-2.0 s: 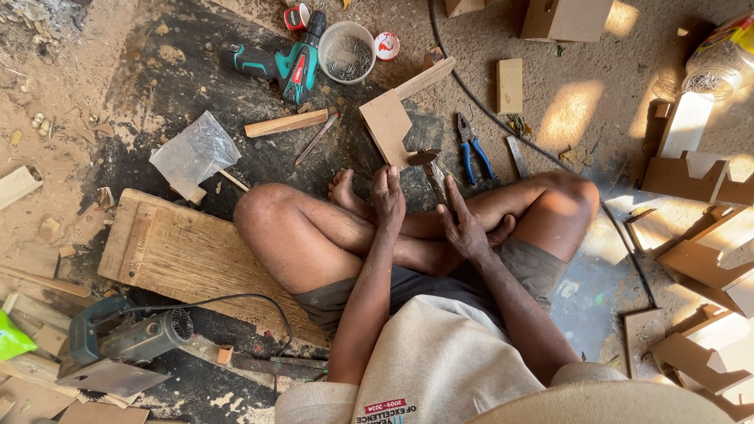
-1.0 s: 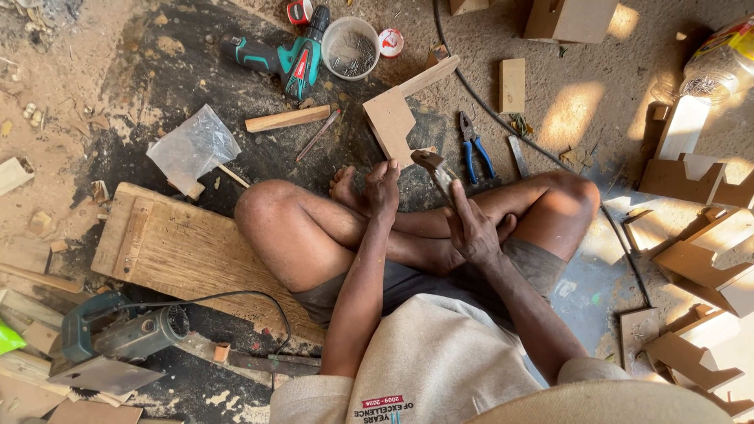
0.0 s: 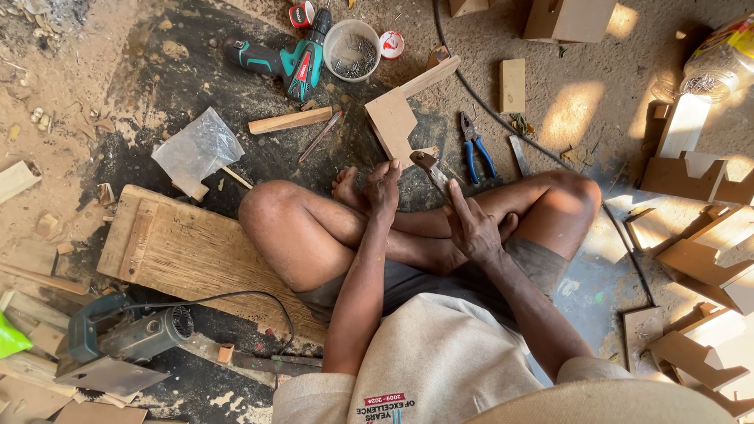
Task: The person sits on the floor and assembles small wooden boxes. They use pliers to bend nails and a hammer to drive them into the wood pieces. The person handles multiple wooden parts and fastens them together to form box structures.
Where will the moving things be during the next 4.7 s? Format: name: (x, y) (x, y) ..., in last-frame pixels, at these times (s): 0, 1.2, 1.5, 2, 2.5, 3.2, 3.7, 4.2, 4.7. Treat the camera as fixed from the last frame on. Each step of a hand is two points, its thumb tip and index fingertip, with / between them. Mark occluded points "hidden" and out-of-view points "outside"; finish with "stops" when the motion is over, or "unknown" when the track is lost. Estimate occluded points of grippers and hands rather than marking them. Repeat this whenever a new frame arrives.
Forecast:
hammer with wooden handle: (436, 175) (425, 175) (459, 173) (467, 173) (467, 170) (469, 169) (467, 168) (465, 168) (464, 179)
small wooden box with back plank: (399, 115) (400, 113) (400, 115) (399, 118) (394, 116) (392, 117) (399, 148) (395, 132) (392, 143)
left hand: (397, 158)/(403, 168) (397, 156)/(403, 165) (396, 155)/(398, 174) (372, 140)/(380, 143) (363, 146)/(375, 144) (370, 153)/(355, 130) (376, 139)/(371, 143) (374, 114)/(366, 117) (379, 124)/(364, 124)
right hand: (448, 208)/(456, 178) (445, 213)/(443, 181) (464, 205)/(484, 173) (468, 201)/(474, 179) (467, 196)/(475, 179) (468, 192)/(471, 177) (465, 191)/(468, 175) (460, 191)/(465, 175) (454, 190)/(462, 176)

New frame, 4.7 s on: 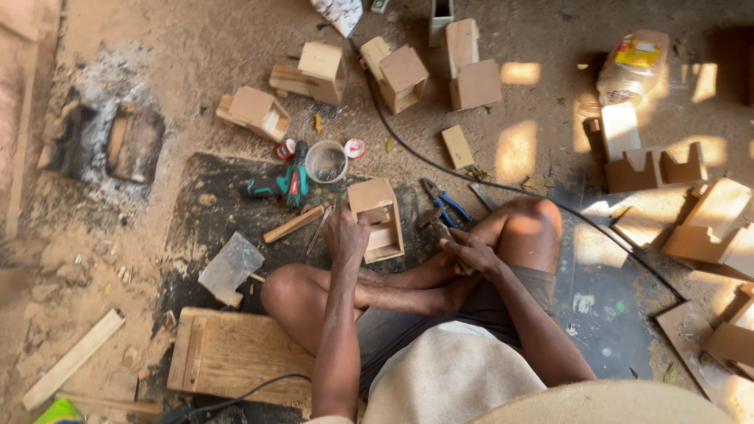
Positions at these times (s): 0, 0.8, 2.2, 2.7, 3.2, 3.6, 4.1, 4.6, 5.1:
hammer with wooden handle: (443, 231) (448, 247) (454, 244) stops
small wooden box with back plank: (376, 219) (528, 118) stops
notched wooden box with back plank: (631, 157) (631, 157) (634, 172) (596, 200) (379, 216) (373, 222) stops
left hand: (363, 208)/(353, 211) (520, 124)/(497, 112) (362, 238)/(358, 232) (366, 251)/(363, 245) (367, 252)/(361, 246) (375, 249)/(367, 245) (379, 248)/(372, 243) (387, 250)/(379, 243) (388, 249)/(381, 245)
right hand: (443, 242)/(452, 228) (435, 255)/(437, 239) (617, 189)/(677, 172) (620, 240)/(667, 174) (423, 233)/(404, 180) (414, 239)/(394, 191) (390, 177)/(393, 145) (362, 171)/(350, 128) (388, 181)/(384, 149)

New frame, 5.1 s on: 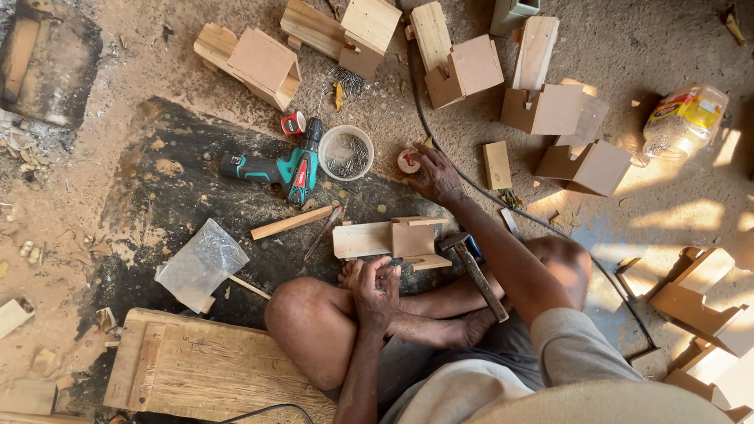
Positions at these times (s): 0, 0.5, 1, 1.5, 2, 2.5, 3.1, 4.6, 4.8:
square brown fibreboard panel: (413, 239) (413, 239) (413, 239) (413, 239) (413, 239) (413, 234) (435, 243) (478, 308) (474, 306)
left hand: (397, 267)/(387, 259) (396, 268)/(387, 259) (396, 266)/(388, 259) (392, 261)/(383, 253) (393, 245)/(372, 231) (392, 221)/(390, 216) (409, 246)/(399, 237) (431, 298)/(432, 297) (429, 296)/(429, 297)
right hand: (400, 181)/(404, 144) (396, 180)/(397, 160) (396, 179)/(406, 164) (413, 179)/(413, 161) (448, 248)/(459, 208) (423, 248)/(445, 205) (439, 263)/(483, 210) (447, 314)/(468, 273) (445, 343)/(452, 282)

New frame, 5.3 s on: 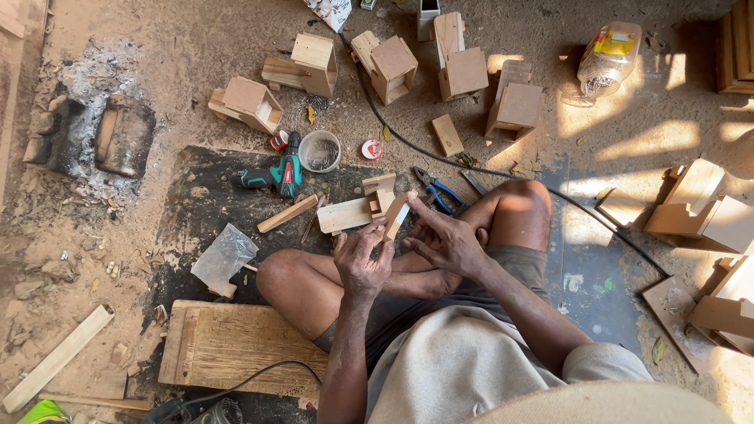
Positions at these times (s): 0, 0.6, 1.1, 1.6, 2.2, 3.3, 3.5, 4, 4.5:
square brown fibreboard panel: (396, 217) (396, 217) (347, 225) (338, 233) (342, 233) (326, 226) (330, 222) (344, 226) (349, 230)
left hand: (388, 239)/(381, 235) (388, 242)/(382, 240) (342, 244)/(333, 241) (332, 252)/(324, 247) (339, 252)/(331, 247) (323, 242)/(321, 231) (328, 238)/(331, 226) (338, 242)/(342, 227) (339, 246)/(344, 230)
right hand: (408, 246)/(412, 197) (418, 228)/(414, 198) (419, 184)/(423, 155) (378, 172)/(377, 148) (378, 170)/(383, 155) (398, 158)/(393, 145) (400, 199)/(388, 173) (377, 237)/(360, 203) (385, 234)/(367, 207)

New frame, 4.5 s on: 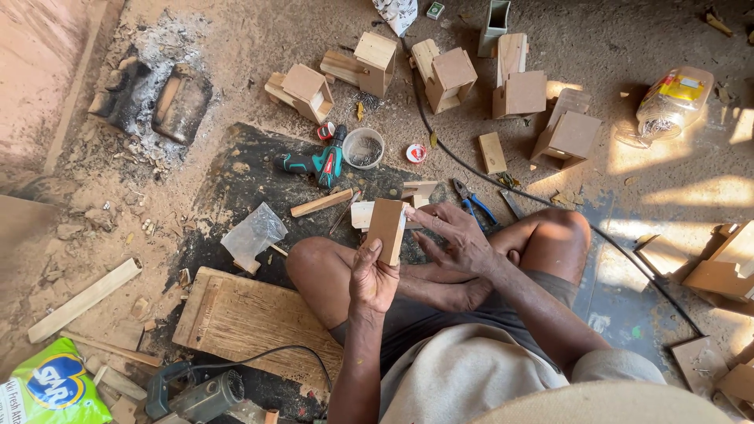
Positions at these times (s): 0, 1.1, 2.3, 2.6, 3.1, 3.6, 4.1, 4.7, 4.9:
square brown fibreboard panel: (386, 230) (387, 232) (394, 236) (400, 240) (391, 235) (411, 210) stops
left hand: (372, 244)/(379, 228) (373, 245)/(379, 234) (383, 249)/(385, 227) (391, 256)/(386, 232) (371, 236)/(372, 234) (398, 205)/(399, 207) (406, 223)/(397, 210) stops
right hand: (420, 240)/(410, 210) (422, 255)/(402, 241) (424, 251)/(416, 225) (432, 240)/(432, 209) (456, 238)/(486, 194) (436, 229)/(459, 198) (432, 227)/(453, 205) (423, 242)/(447, 171) (422, 241)/(441, 170)

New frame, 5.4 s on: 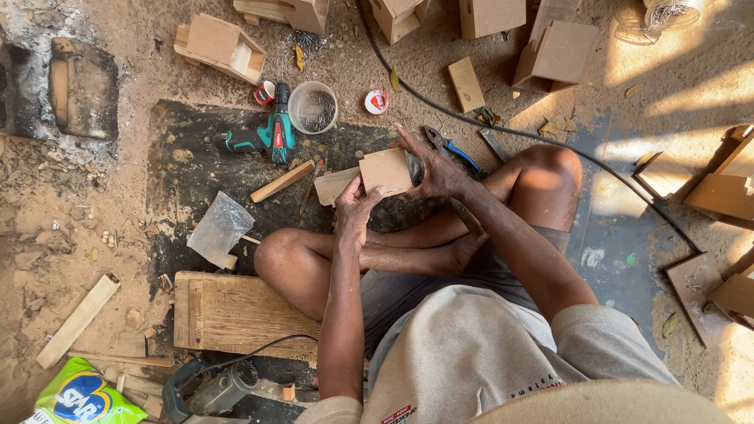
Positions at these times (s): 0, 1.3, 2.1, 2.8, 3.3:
notched wooden box with back plank: (359, 183) (377, 180) (370, 152) stops
square brown fibreboard panel: (385, 172) (386, 213) (392, 191) (397, 187) (395, 185)
left hand: (383, 191)/(368, 170) (369, 199)/(374, 210) (384, 183)/(384, 185) (386, 176)/(392, 178) (383, 177)/(389, 178)
right hand: (401, 201)/(402, 127) (409, 221)/(392, 195) (405, 189)/(428, 141) (399, 180)/(422, 127) (394, 181)/(422, 127)

